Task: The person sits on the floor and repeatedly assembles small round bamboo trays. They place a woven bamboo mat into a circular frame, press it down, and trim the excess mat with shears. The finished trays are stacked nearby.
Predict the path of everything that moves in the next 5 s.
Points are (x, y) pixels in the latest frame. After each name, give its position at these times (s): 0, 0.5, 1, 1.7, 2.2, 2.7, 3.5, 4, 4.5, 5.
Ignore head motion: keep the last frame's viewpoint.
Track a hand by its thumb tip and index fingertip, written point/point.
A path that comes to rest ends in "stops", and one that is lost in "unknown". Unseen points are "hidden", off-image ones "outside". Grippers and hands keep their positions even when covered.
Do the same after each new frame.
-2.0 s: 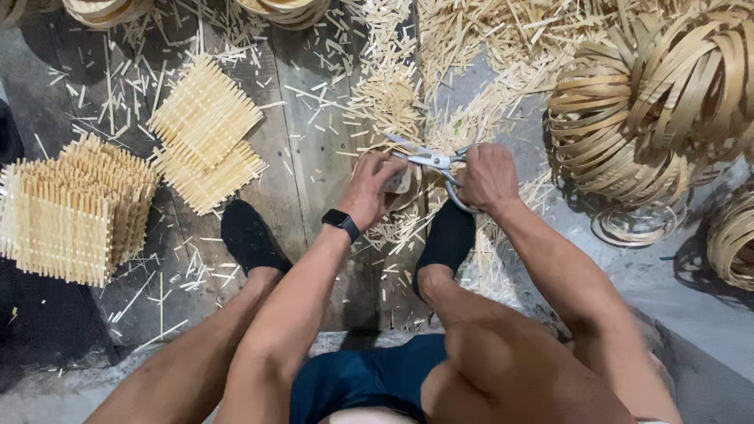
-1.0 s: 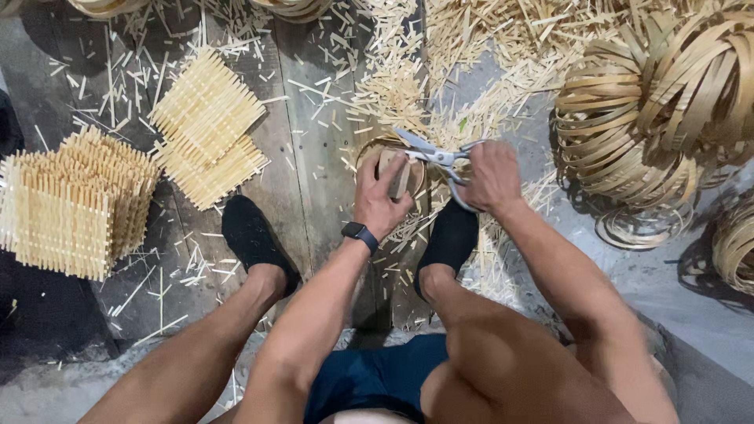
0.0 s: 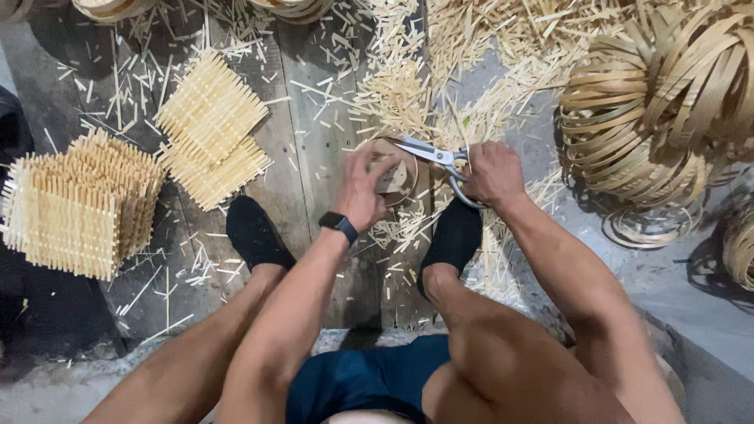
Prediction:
gray metal shears: (445, 158) (451, 157) (452, 155) (496, 136) stops
round wooden press with block handle: (391, 173) (384, 169) (388, 174) (382, 174) (398, 201) (391, 179) (392, 171) (408, 206) (408, 194) (401, 187)
small round bamboo tray: (384, 171) (381, 167) (387, 170) (385, 171) (408, 179) (394, 182) (393, 172) (403, 191) (403, 176) (393, 171)
left hand: (381, 193)/(396, 156) (391, 195)/(399, 167) (402, 198)/(369, 151) (365, 148)/(351, 138) (396, 167)/(397, 156) (366, 181)/(375, 181) (382, 194)/(385, 188) (389, 193)/(392, 174) (394, 179)/(390, 162) (391, 157)/(388, 153)
right hand: (457, 176)/(478, 156) (468, 167)/(482, 156) (460, 175)/(485, 153) (494, 167)/(521, 149) (422, 177)/(423, 171) (423, 184)/(422, 188) (412, 185)/(418, 190) (419, 187)/(419, 172) (415, 175)/(421, 161) (393, 182)/(393, 182)

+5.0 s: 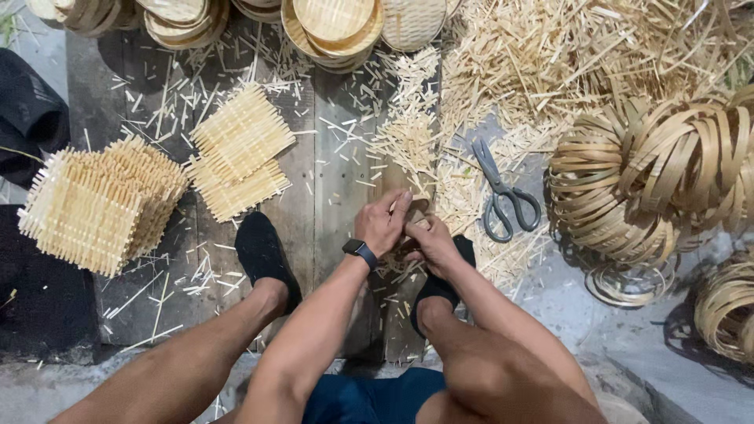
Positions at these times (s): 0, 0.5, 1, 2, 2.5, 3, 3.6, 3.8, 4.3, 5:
round wooden press with block handle: (412, 226) (406, 223) (443, 219) (385, 216) stops
small round bamboo tray: (410, 210) (406, 202) (341, 18) (343, 2) stops
square woven bamboo mat: (242, 133) (242, 133) (242, 133) (242, 133) (241, 127) (288, 128) (251, 163) (255, 161) (255, 148) (289, 128)
left hand: (408, 198)/(404, 194) (392, 188)/(392, 188) (325, 96)/(342, 112) (264, 207)/(234, 177) (254, 169)/(242, 154) (270, 159)/(274, 159) (211, 163)/(206, 160) (215, 159)/(210, 158) (272, 202)/(242, 175) (228, 177)/(225, 145)
right hand: (405, 221)/(404, 221) (403, 225)/(416, 212) (453, 220)/(455, 211) (428, 233)/(424, 232) (429, 236)/(425, 236) (434, 225)/(428, 225) (434, 227)/(430, 229) (434, 228)/(429, 229) (433, 229)/(428, 229) (442, 223)/(433, 225)

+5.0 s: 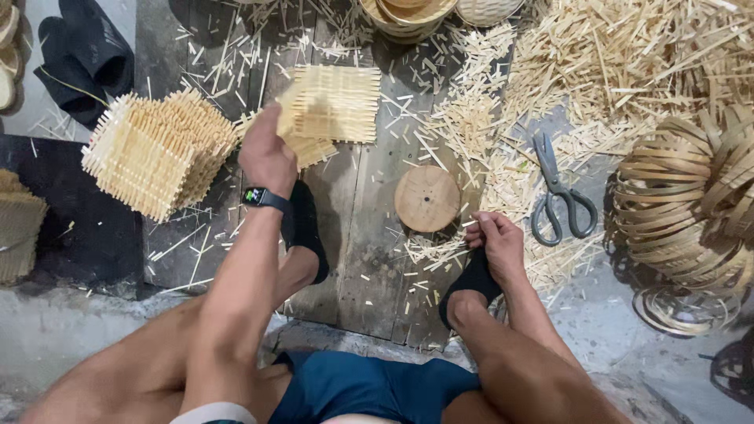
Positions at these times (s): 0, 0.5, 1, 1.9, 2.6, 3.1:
square woven bamboo mat: (280, 112) (433, 201) (429, 200) (429, 195) (422, 190) (422, 190)
left hand: (277, 136)/(279, 103) (414, 247)/(428, 220) (394, 195)/(380, 183) (412, 231)/(413, 232) (409, 229)/(410, 231) (414, 259)/(406, 243)
right hand: (483, 214)/(472, 215) (460, 209)/(461, 202) (458, 208)/(466, 199) (459, 204)/(470, 196) (639, 331)/(660, 331) (640, 314)/(674, 316)

